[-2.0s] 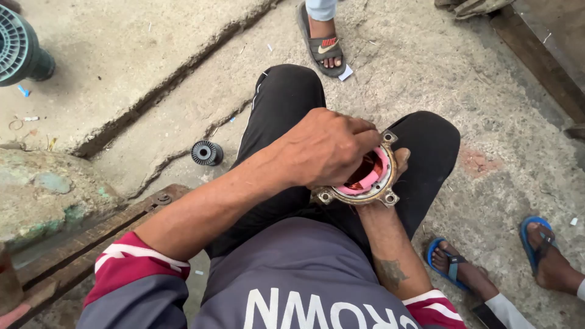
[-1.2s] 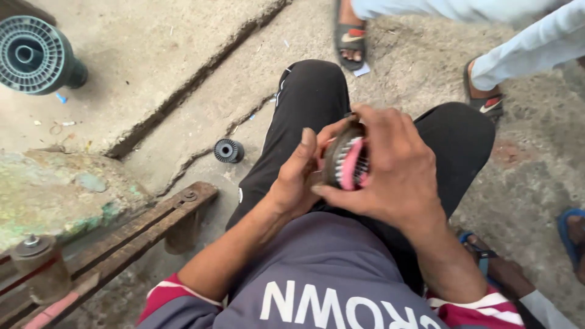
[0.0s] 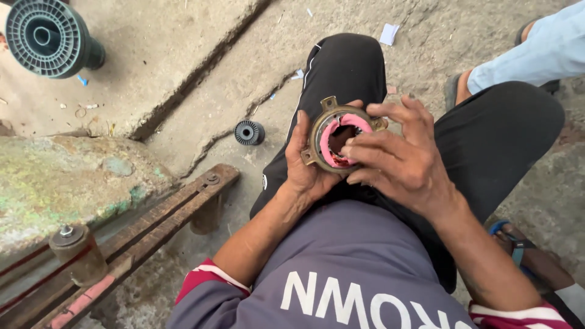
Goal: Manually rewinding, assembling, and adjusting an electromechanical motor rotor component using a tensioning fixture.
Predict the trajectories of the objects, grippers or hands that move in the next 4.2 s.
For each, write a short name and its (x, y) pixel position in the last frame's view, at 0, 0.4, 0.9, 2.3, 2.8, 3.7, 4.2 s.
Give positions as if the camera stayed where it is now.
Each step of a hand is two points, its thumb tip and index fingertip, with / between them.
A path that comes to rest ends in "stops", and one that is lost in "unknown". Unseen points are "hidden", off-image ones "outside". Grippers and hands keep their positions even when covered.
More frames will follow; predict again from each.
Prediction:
round metal motor stator with pink insulation: (342, 138) (346, 140) (347, 138) (354, 140) (350, 147) (352, 170) (360, 153)
left hand: (299, 110)/(357, 105) (310, 118)/(355, 102) (322, 121)/(355, 103) (302, 105)/(377, 123) (314, 106)/(377, 134) (326, 109)/(380, 164) (323, 103)/(395, 133)
right hand: (350, 175)/(350, 152) (377, 159)/(372, 138) (369, 119)/(360, 64) (361, 132)/(356, 104) (352, 129)/(359, 118) (348, 144)/(343, 125) (407, 149)/(421, 101)

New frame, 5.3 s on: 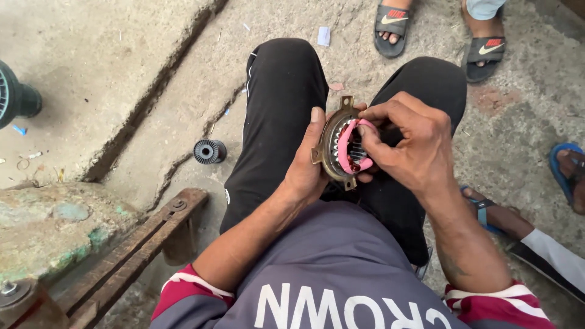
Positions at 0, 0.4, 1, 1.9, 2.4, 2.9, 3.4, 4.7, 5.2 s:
round metal motor stator with pink insulation: (348, 144) (333, 148) (308, 151) (316, 151) (332, 152) (449, 150) (451, 208) (419, 243) hidden
left hand: (312, 110)/(365, 114) (310, 116)/(360, 118) (317, 124)/(361, 128) (321, 123)/(368, 133) (324, 125)/(375, 142) (405, 126)/(423, 115) (409, 134)/(391, 120) (268, 121)/(273, 116) (63, 219)/(53, 206)
right hand: (362, 127)/(363, 112) (366, 132)/(368, 111) (359, 141)/(360, 129) (387, 144)/(390, 123) (387, 156)/(394, 128) (377, 191)/(463, 118) (418, 218)/(463, 202) unknown

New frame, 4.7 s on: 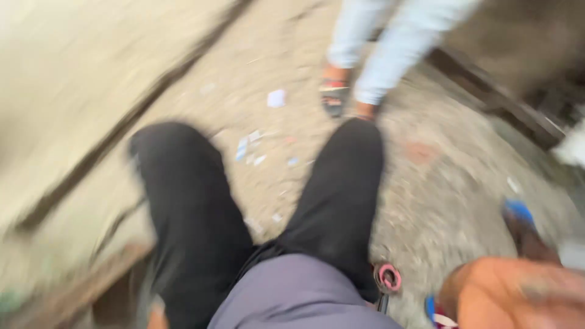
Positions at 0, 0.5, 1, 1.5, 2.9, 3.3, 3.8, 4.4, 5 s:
small black spool of copper wire: (166, 180) (166, 180) (166, 180) (166, 180) (257, 146) (245, 166) (253, 187) (256, 180) (255, 178)
left hand: (245, 151)/(249, 147) (3, 214)/outside (51, 104)/(22, 94) (154, 166)/(132, 132) (174, 142)/(217, 116) (215, 157)/(214, 126) (224, 153)/(240, 137) (230, 148)/(238, 130) (235, 154)/(241, 138)

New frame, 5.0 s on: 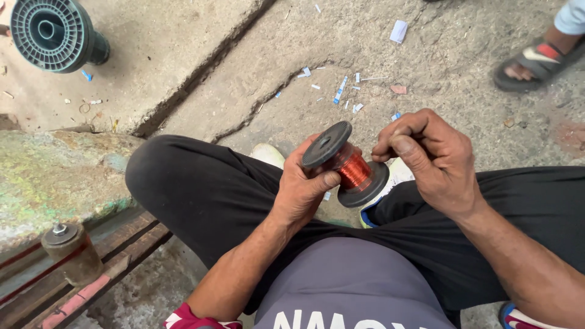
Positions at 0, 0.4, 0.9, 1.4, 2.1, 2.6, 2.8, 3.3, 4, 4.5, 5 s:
small black spool of copper wire: (346, 164) (347, 159) (351, 149) (354, 146) (367, 147) (367, 148) (367, 147) (365, 149) (302, 150) (244, 213) (210, 284)
left hand: (334, 180)/(340, 138) (337, 183)/(335, 130) (350, 181)/(333, 130) (350, 171)/(331, 129) (347, 168)/(347, 133) (352, 172)/(342, 135) (353, 173)/(342, 134) (341, 167)/(350, 136) (274, 149)/(317, 126) (246, 168)/(295, 132) (281, 185)/(268, 151)
right hand: (399, 140)/(393, 141) (384, 165)/(381, 136) (372, 177)/(382, 165) (374, 165)/(386, 153) (389, 145)/(394, 142) (375, 163)/(384, 137) (379, 155)/(385, 136) (385, 143)/(380, 133) (429, 101)/(429, 95) (428, 107)/(430, 96) (437, 114)/(436, 90)

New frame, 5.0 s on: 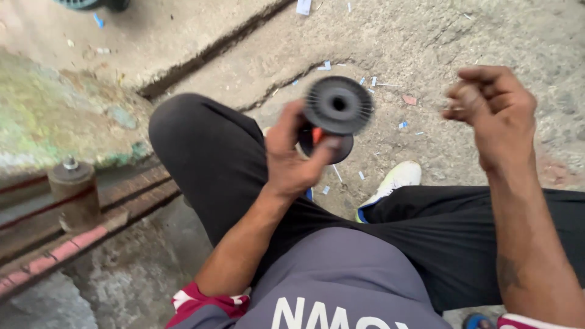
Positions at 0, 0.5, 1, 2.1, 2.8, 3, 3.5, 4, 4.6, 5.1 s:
small black spool of copper wire: (331, 121) (356, 120) (350, 130) (341, 140) stops
slotted wooden winding fixture with two rollers: (78, 224) (78, 224) (78, 224) (78, 224) (78, 224) (78, 224) (78, 224) (78, 224) (78, 224) (99, 229)
left hand: (325, 130)/(315, 100) (346, 145)/(339, 117) (337, 125)/(329, 115) (343, 109)/(341, 105) (309, 118)/(306, 110) (303, 120)/(299, 112) (289, 154)/(281, 149) (298, 187)/(291, 182) (220, 248)/(198, 255) (76, 285)/(48, 266)
right hand: (464, 99)/(467, 77) (360, 136)/(355, 90) (342, 128)/(359, 113) (355, 117)/(353, 121) (352, 126)/(348, 129) (368, 125)/(365, 127) (329, 157)/(334, 153) (329, 192)/(332, 173) (346, 245)/(355, 244) (511, 328)/(507, 312)

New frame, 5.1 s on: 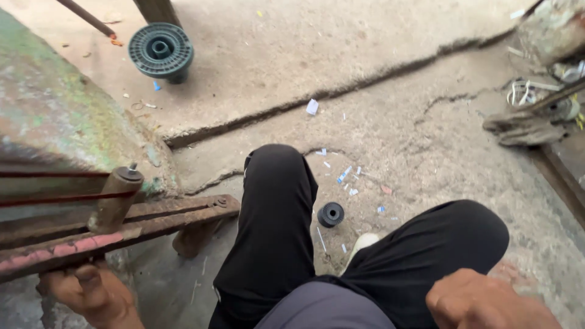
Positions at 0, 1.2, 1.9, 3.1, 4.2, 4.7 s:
slotted wooden winding fixture with two rollers: (91, 233) (205, 107) (377, 70) (373, 171) (397, 151) (397, 151)
left hand: (84, 267)/(50, 246) (240, 110)/(203, 71) (371, 72)/(397, 32) (373, 186)/(397, 188) (325, 219)/(329, 192) (353, 149)/(376, 125)
right hand: (496, 328)/(490, 327) (493, 194)/(454, 164) (472, 184)/(548, 129) (480, 256)/(520, 199) (526, 296)/(539, 274) unknown

